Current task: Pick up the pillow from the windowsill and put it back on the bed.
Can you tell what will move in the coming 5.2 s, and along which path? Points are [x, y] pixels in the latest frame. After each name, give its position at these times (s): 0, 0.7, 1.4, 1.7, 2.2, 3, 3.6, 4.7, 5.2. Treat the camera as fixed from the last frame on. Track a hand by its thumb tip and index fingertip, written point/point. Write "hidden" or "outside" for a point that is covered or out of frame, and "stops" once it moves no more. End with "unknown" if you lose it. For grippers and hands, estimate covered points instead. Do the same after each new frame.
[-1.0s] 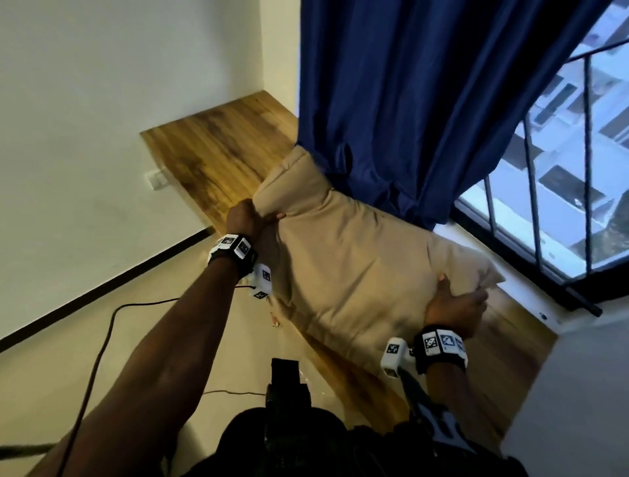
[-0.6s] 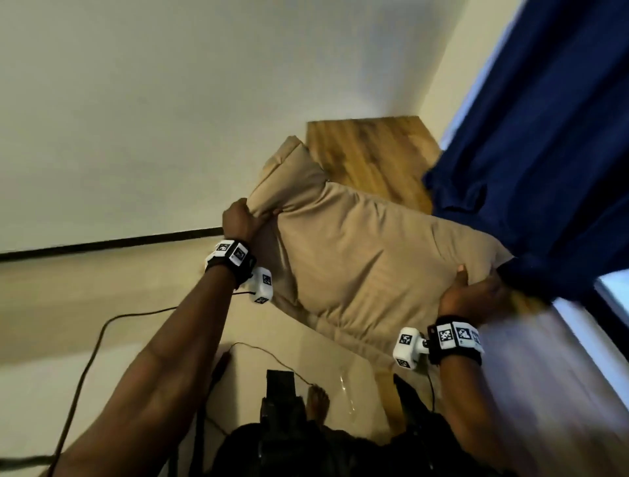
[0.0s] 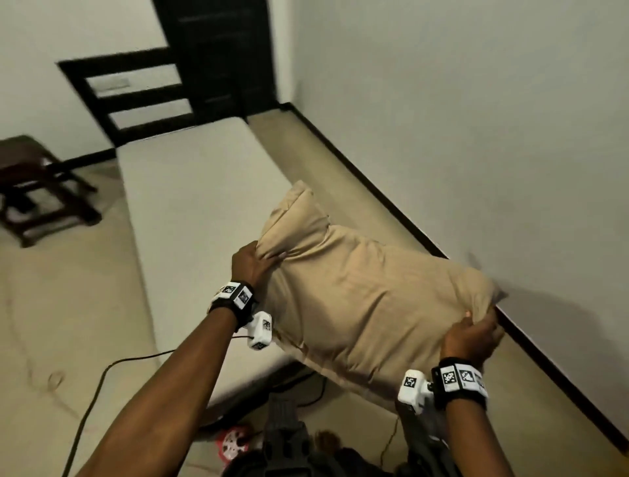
tan pillow: [369, 308] [158, 378] outside outside outside outside outside [104, 114] [152, 112]
left hand: [287, 253]/[269, 259] outside outside outside outside outside outside [60, 88]/[58, 97] [107, 107]/[108, 111]
right hand: [468, 320]/[487, 311] [232, 295]/[239, 277] [33, 348]/[60, 322] outside/[17, 307] outside outside [8, 140]/[31, 140] [128, 90]/[143, 94] [183, 89]/[190, 89]

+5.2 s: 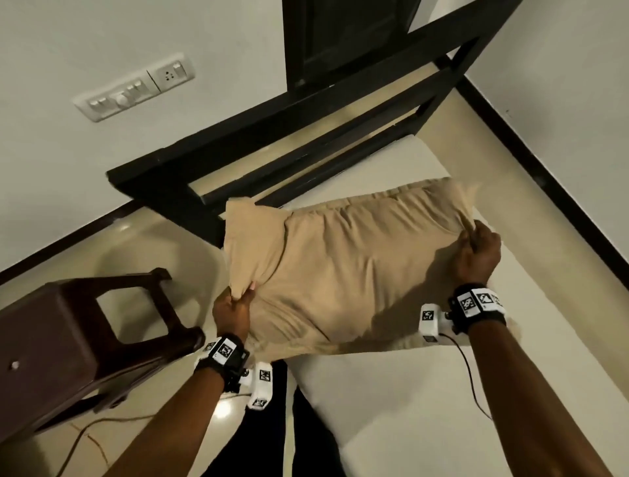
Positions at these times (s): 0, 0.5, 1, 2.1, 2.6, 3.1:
tan pillow: [356, 270] [350, 221] [350, 217] [344, 220] stops
left hand: [255, 285]/[251, 284] [297, 281]/[277, 281] [301, 257]/[289, 246] [300, 267]/[276, 230] [321, 252]/[285, 216] [314, 263]/[284, 224]
right hand: [468, 235]/[474, 225] [394, 216]/[418, 202] [385, 236]/[427, 234] [374, 233]/[403, 217] [398, 218]/[429, 206] [393, 233]/[403, 220]

